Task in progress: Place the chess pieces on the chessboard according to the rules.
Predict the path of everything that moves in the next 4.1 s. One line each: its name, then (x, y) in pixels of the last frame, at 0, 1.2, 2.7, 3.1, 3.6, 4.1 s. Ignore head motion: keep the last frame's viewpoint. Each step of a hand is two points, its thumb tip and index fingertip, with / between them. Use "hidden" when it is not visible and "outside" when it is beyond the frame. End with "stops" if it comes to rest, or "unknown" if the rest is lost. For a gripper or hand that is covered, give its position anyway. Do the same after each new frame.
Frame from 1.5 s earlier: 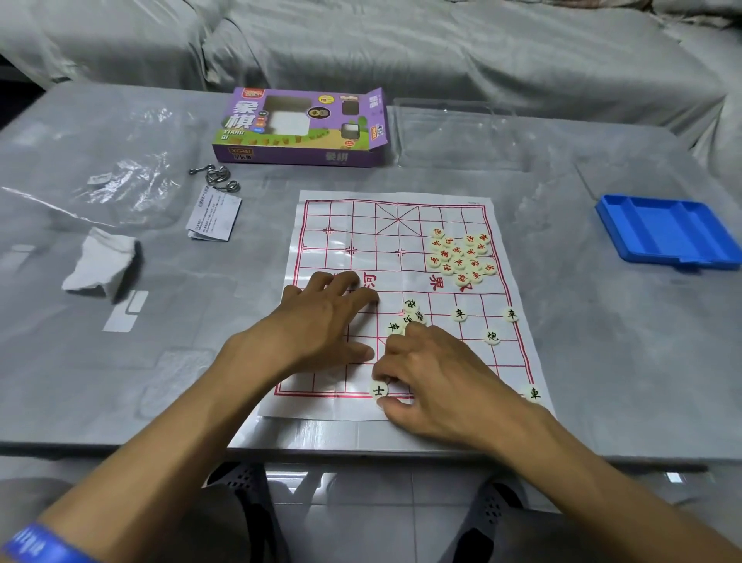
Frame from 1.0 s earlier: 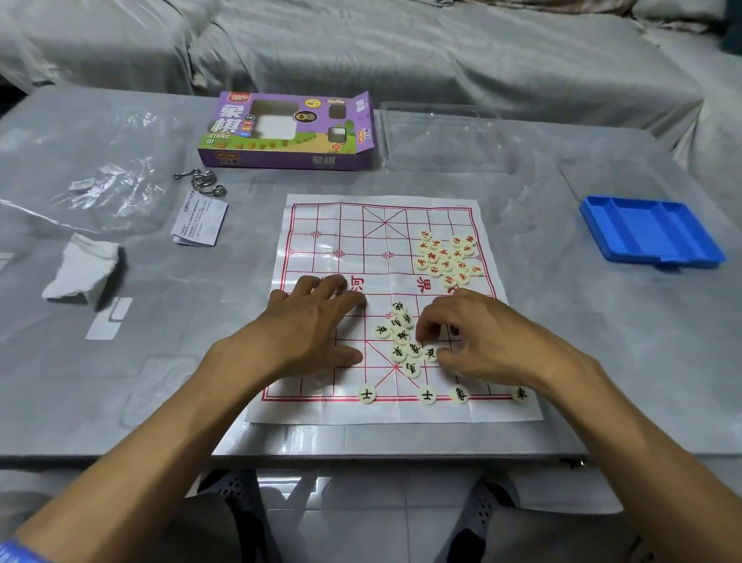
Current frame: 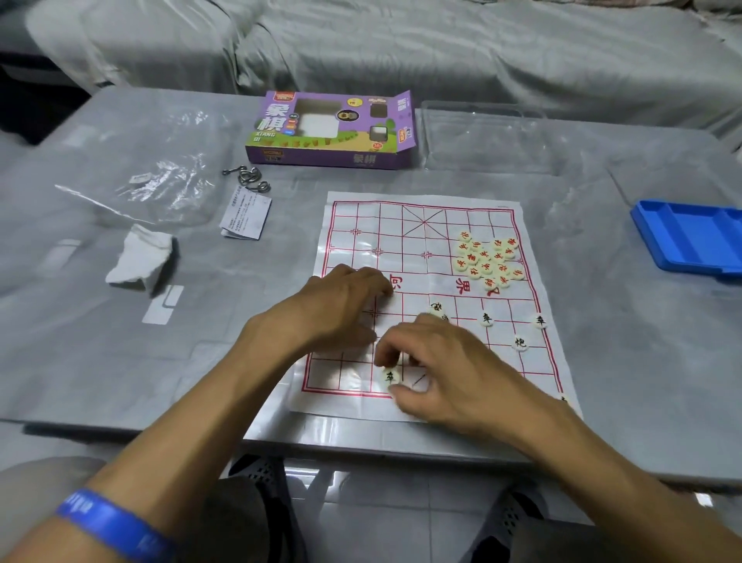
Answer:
round chess piece, black soldier (卒): (392, 375) (379, 314) stops
left hand: (374, 328)/(392, 289) (375, 333)/(375, 266) (330, 352)/(334, 276) stops
right hand: (386, 383)/(376, 364) (377, 317)/(366, 290) (474, 321)/(456, 306) (485, 330)/(473, 306) (483, 325)/(477, 305) (450, 354)/(447, 338)

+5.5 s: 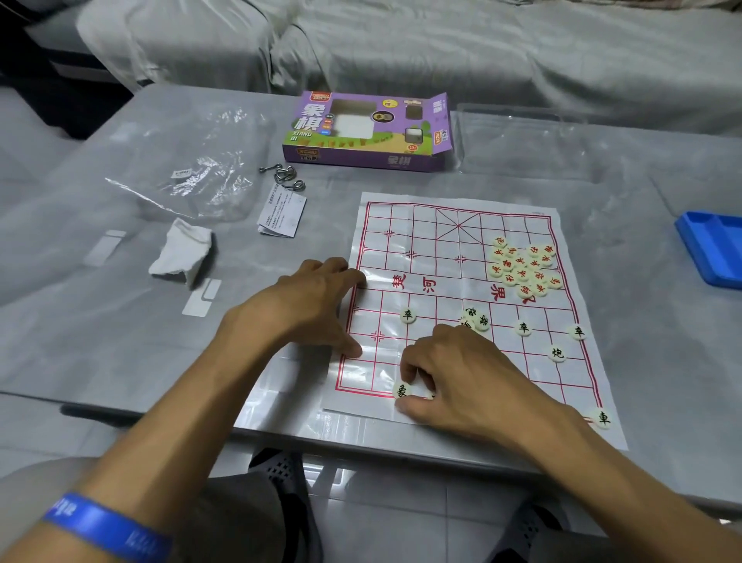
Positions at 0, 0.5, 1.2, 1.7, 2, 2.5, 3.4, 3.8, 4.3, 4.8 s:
round chess piece, black chariot (車): (467, 360) (467, 360) (467, 360) (464, 354) (445, 342) (406, 359) (336, 390) stops
round chess piece, black soldier (卒): (463, 341) (463, 341) (463, 341) (463, 341) (463, 341) (463, 341) (454, 339) (450, 338) (434, 329) (356, 316)
left hand: (362, 354)/(366, 280) (361, 353)/(365, 279) (362, 353)/(368, 276) (361, 353)/(366, 276) (361, 345)/(366, 276) (358, 337)/(367, 278) stops
right hand: (392, 397)/(401, 379) (393, 399)/(402, 379) (466, 356)/(467, 337) (452, 360)/(459, 341) (441, 353)/(436, 332) (352, 391)/(336, 389) (441, 321)/(461, 326) (435, 341)/(444, 327) (431, 336)/(423, 316) (360, 315)/(348, 299)

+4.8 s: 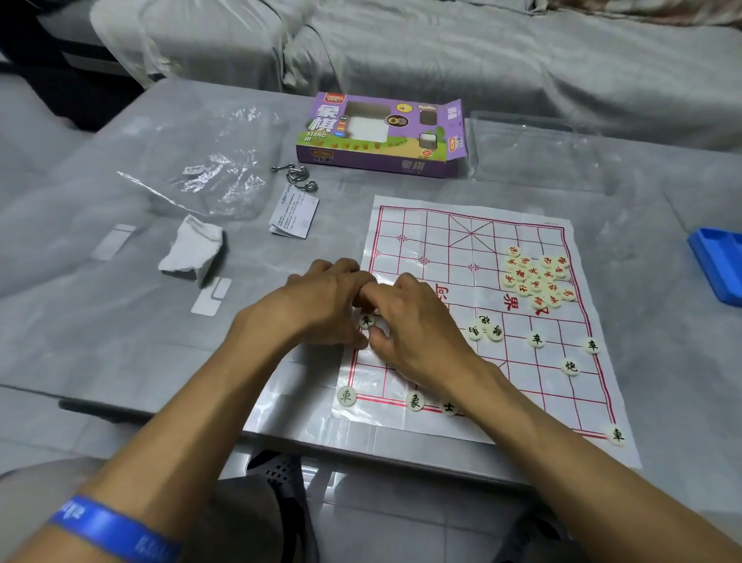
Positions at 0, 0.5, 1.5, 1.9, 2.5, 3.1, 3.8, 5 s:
round chess piece, black horse (馬): (474, 332) (474, 332) (474, 332) (474, 326) (401, 384) (379, 399) stops
round chess piece, black general (將): (495, 332) (495, 332) (495, 332) (495, 332) (495, 332) (495, 332) (507, 337) (489, 400)
right hand: (374, 321)/(362, 304) (373, 313)/(371, 295) (463, 331)/(468, 313) (461, 330)/(467, 310) (396, 384)/(386, 368) (372, 400)/(367, 375) (494, 342)/(499, 332) (478, 407)/(466, 372)

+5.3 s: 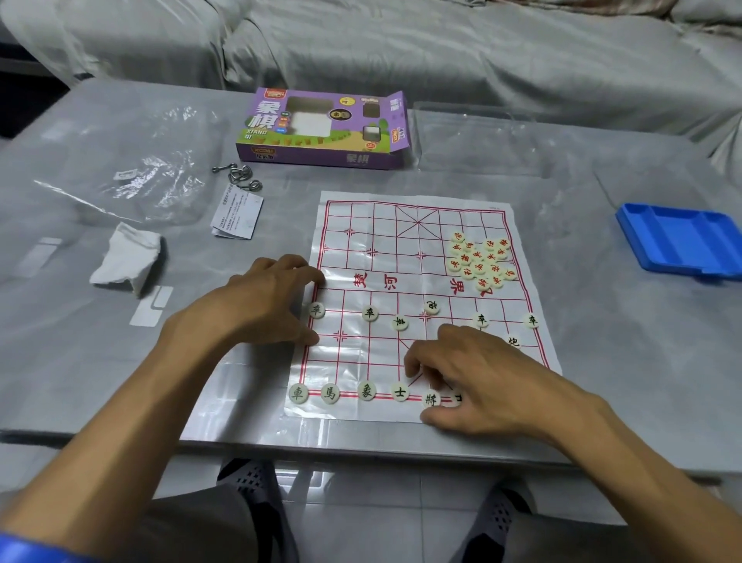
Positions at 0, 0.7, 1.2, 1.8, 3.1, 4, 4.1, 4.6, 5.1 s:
round chess piece, black horse (馬): (444, 371) (444, 371) (443, 357) (442, 353) (524, 393) stops
right hand: (416, 409)/(403, 374) (461, 354)/(444, 337) (446, 362)/(431, 336) (434, 355)/(426, 337) (514, 402)/(516, 385) (406, 328)/(408, 302) (389, 327)/(397, 302) (428, 314)/(422, 301) (426, 318)/(419, 303)

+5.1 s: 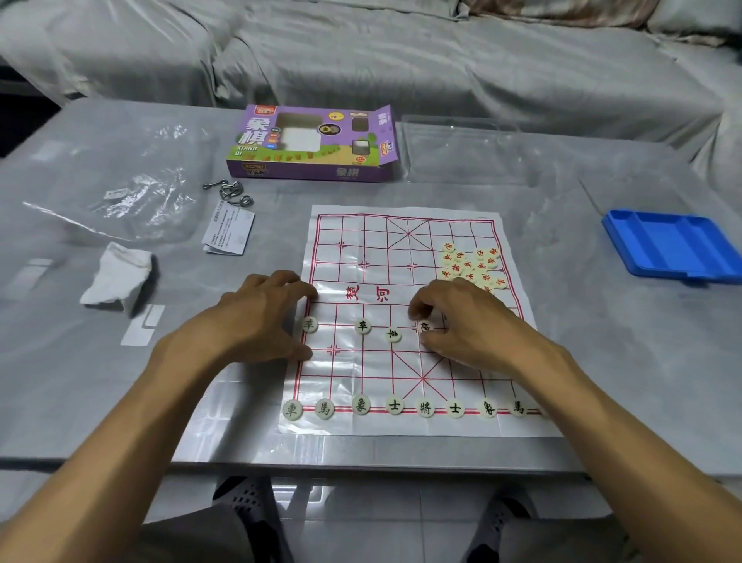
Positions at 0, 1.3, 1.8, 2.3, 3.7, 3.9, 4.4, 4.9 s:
round chess piece, black cannon (炮): (424, 327) (332, 350) stops
round chess piece, black soldier (卒): (393, 335) (393, 335) (393, 335) (412, 332) (418, 325) stops
left hand: (316, 352)/(319, 287) (314, 354)/(317, 288) (315, 355)/(318, 289) (314, 354)/(318, 288) (314, 354)/(318, 289) (314, 355)/(318, 290) (336, 307)/(347, 267) (370, 265)/(382, 245)
right hand: (419, 329)/(411, 315) (330, 350)/(315, 318) (437, 325)/(430, 309) (409, 335)/(404, 324) (424, 325)/(407, 314) (421, 327)/(408, 310) (441, 297)/(432, 284) (487, 289)/(490, 269)

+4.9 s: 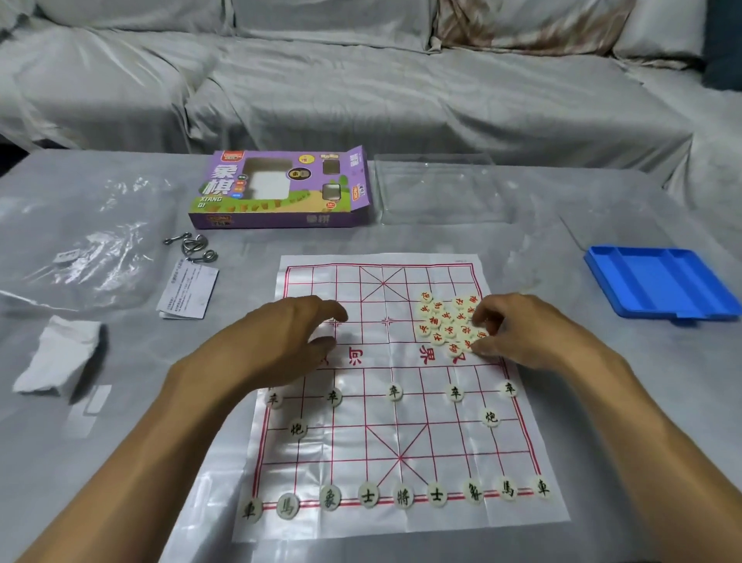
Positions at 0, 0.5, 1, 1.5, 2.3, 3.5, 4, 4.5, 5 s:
round chess piece, red character: (478, 333) (478, 328) (472, 331) (473, 330) (455, 269) stops
round chess piece, red character: hidden hidden hidden hidden (472, 313) (474, 312) (489, 277) (471, 269) (473, 270)
left hand: (337, 331)/(352, 306) (331, 346)/(343, 321) (339, 351)/(353, 330) (345, 351)/(354, 322) (356, 354)/(356, 324) (362, 365)/(362, 326) (362, 364)/(362, 327) (359, 358)/(362, 325) (362, 364)/(362, 327)
right hand: (468, 345)/(470, 321) (475, 331)/(475, 323) (469, 338)/(470, 324) (466, 339)/(467, 322) (452, 271)/(450, 258) (465, 317)/(462, 302) (480, 279)/(482, 262) (471, 268)/(464, 250) (483, 285)/(465, 268)

